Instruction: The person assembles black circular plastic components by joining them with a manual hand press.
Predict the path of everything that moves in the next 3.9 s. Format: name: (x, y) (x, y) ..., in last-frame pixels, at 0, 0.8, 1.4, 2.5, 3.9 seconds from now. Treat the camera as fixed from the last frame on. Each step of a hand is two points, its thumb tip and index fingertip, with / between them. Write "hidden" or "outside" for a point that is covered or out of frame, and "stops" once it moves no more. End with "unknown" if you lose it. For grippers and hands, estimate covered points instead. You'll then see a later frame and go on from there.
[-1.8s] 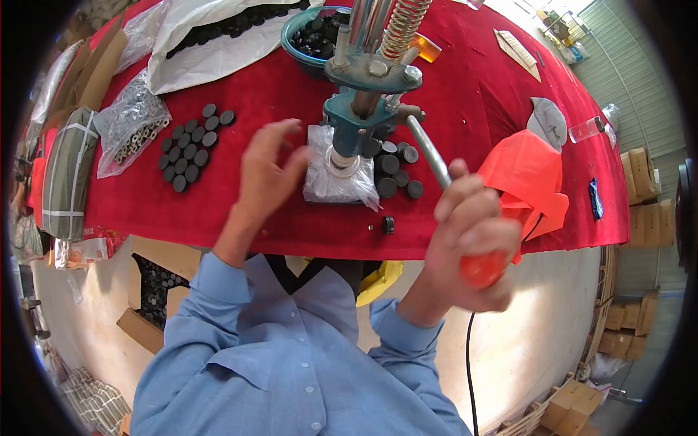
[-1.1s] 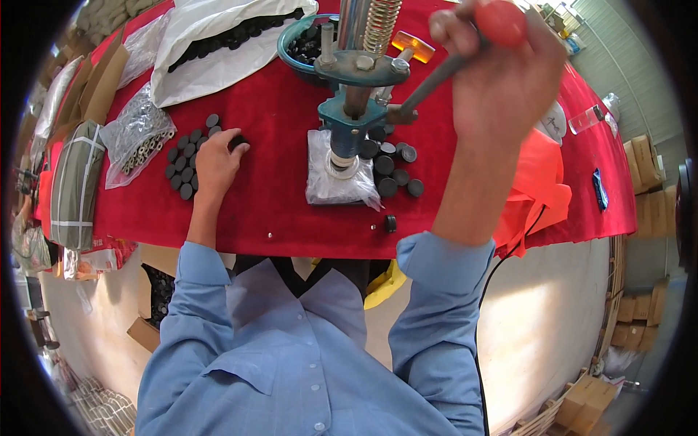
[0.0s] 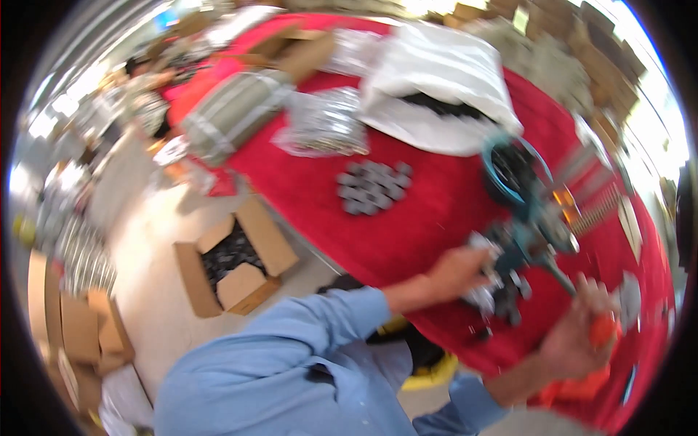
metal press lever with red knob: (571, 289) (550, 309) (568, 286) (567, 231) (567, 231)
left hand: (488, 281)/(494, 251) (466, 265)/(469, 244) (397, 286)/(399, 272) (470, 283)/(482, 248) (471, 353)/(501, 313)
right hand: (606, 342)/(602, 313) (545, 387)/(539, 354) (567, 335)/(564, 323) (492, 274)/(510, 255) (510, 266)/(505, 256)

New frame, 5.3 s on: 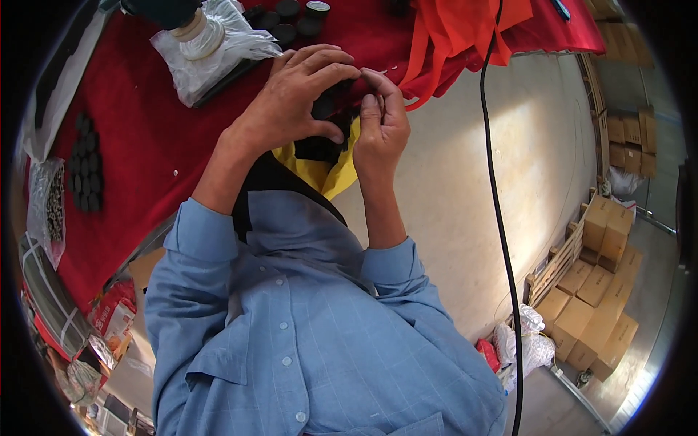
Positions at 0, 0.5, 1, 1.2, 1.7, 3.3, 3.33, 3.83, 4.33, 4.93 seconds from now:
handful of black plastic discs: (340, 100) (355, 94) hidden hidden hidden hidden hidden hidden hidden hidden
small bunch of black plastic discs: (289, 20) (289, 20) (289, 20) (289, 20) (298, 27) (328, 143) (324, 145) (291, 173) (276, 185) (278, 199)
left hand: (331, 129)/(358, 70) (342, 133)/(369, 72) (364, 136)/(382, 113) (364, 140)/(382, 117) (281, 42)/(284, 12) (339, 145)/(332, 125) (331, 142)/(330, 129) (274, 155)/(297, 131) (264, 195)/(246, 140) (274, 208)/(239, 145)
right hand: (368, 96)/(365, 76) (383, 91)/(378, 70) (386, 114)/(381, 93) (390, 118)/(385, 102) (301, 24)/(288, 1) (359, 135)/(354, 121) (358, 137)/(354, 122) (332, 170)/(337, 148) (275, 208)/(285, 156) (286, 211)/(292, 174)

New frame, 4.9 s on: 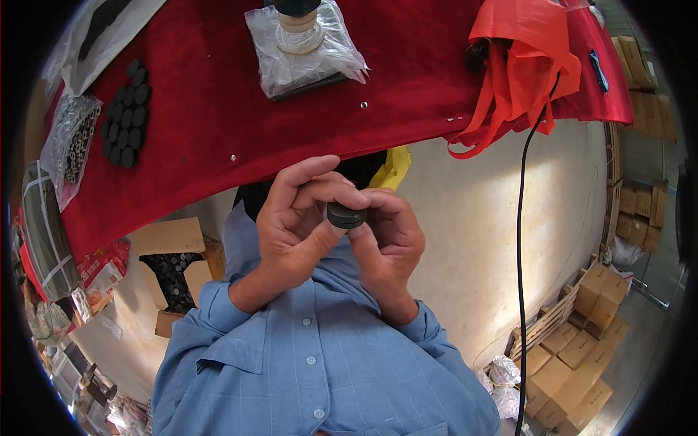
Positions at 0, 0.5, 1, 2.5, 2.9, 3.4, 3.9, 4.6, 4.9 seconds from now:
left hand: (343, 222)/(325, 153) (332, 220)/(325, 186) (343, 230)/(340, 197) (342, 225)/(335, 204) (343, 230)/(344, 206) (335, 226)/(333, 205) (342, 224)/(343, 205) (266, 219)/(274, 198) (153, 158)/(99, 145)
right hand: (345, 226)/(361, 193) (373, 226)/(387, 185) (353, 217)/(364, 199) (358, 228)/(399, 173) (344, 233)/(357, 205) (347, 231)/(356, 210) (358, 223)/(365, 206) (408, 182)/(405, 171) (292, 131)/(281, 119)

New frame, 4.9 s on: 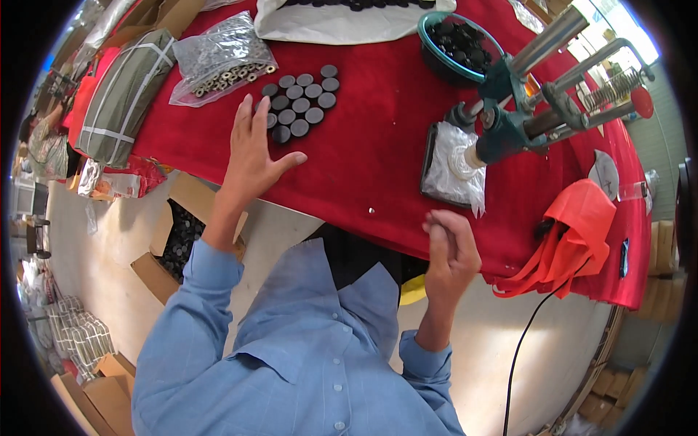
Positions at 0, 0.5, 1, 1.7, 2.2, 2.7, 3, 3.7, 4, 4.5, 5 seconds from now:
metal press lever with red knob: (605, 116) (605, 116) (605, 116) (605, 116) (598, 135) (599, 142) (604, 174) (585, 203) (561, 220) (600, 203) (614, 186)
black plastic disc: hidden hidden hidden (377, 165) (470, 172) (478, 167) (475, 166) hidden hidden hidden (522, 184)
black plastic disc: hidden hidden hidden (375, 173) (375, 173) (375, 173) (375, 173) (375, 173) (377, 172) (443, 165) (462, 164)
left hand: (300, 153)/(268, 98) (315, 143)/(290, 82) (358, 173)/(377, 106) (354, 174)/(362, 158) (436, 180)/(430, 140) (469, 178)/(461, 136) (467, 175)/(458, 134) (455, 174)/(450, 141) (374, 185)/(380, 169) (434, 175)/(433, 143) (458, 171)/(456, 134)
right hand: (435, 225)/(435, 214) (305, 82)/(307, 67) (383, 125)/(391, 106) (585, 180)/(579, 163) (658, 113)/(635, 87) (670, 136)/(654, 102) (655, 219)/(652, 171) (608, 291)/(614, 252) (566, 305)/(570, 282) (627, 269)/(621, 222) (654, 224)/(643, 172)

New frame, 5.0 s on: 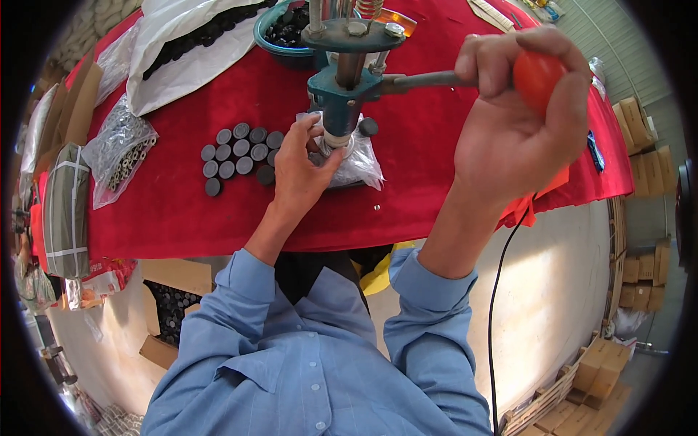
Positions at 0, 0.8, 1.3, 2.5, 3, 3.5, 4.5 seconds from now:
metal press lever with red knob: (453, 78) (453, 161) (445, 144) (441, 163) (440, 154) (452, 75) (441, 162)
black plastic disc: (329, 147) hidden hidden (372, 134) stops
black plastic disc: (278, 157) (278, 157) (278, 157) (279, 163) (285, 165) (328, 146) (421, 210)
black plastic disc: (275, 140) (275, 140) (275, 140) (275, 140) (275, 140) (275, 140) (300, 151)
left hand: (342, 152)/(320, 118) (314, 161)/(298, 137) (288, 179)/(271, 161) (287, 169)/(281, 151) (301, 169)/(284, 151) (350, 149)/(322, 115) (308, 160)/(291, 128)
right hand: (591, 101)/(528, 33) (506, 272)/(486, 216) (538, 235)/(508, 169) (500, 269)/(487, 211) (526, 244)/(502, 181) (586, 77)/(518, 17) (516, 260)/(491, 198)

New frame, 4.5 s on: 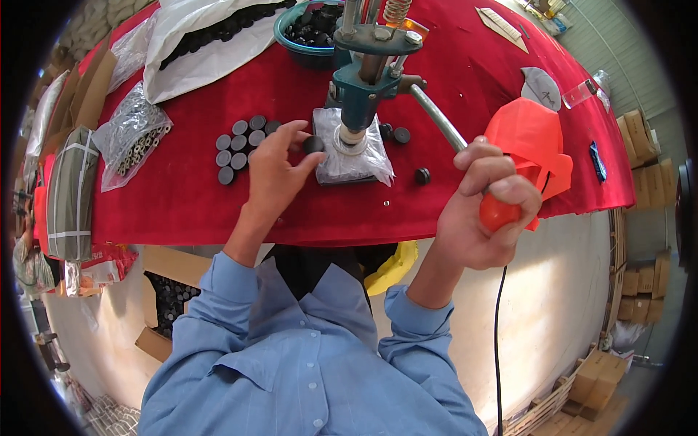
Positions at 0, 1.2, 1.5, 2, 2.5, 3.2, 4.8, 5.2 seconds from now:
metal press lever with red knob: (454, 137) (448, 143) (451, 126) (465, 77) (453, 126) (463, 89) (464, 84) (462, 78)
black plastic disc: hidden (276, 154) (316, 142) (341, 140) (398, 165) stops
black plastic disc: (256, 156) (256, 156) (256, 156) (256, 156) (256, 158) (334, 136) (430, 188) (430, 188)
black plastic disc: (273, 128) (273, 128) (273, 128) (273, 128) (273, 128) (273, 128) (341, 141) (342, 141)
left hand: (320, 155)/(305, 123) (279, 166)/(277, 144) (322, 155)/(308, 119) (352, 149)/(337, 107) (265, 166)/(261, 149) (336, 151)/(322, 114) (355, 155)/(336, 111) (363, 147)/(340, 109)
right hand: (520, 239)/(496, 183) (505, 252)/(487, 202) (530, 229)/(505, 172) (584, 97)/(524, 37) (526, 236)/(504, 174) (579, 131)/(527, 67) (580, 130)/(524, 65) (584, 109)/(519, 44)

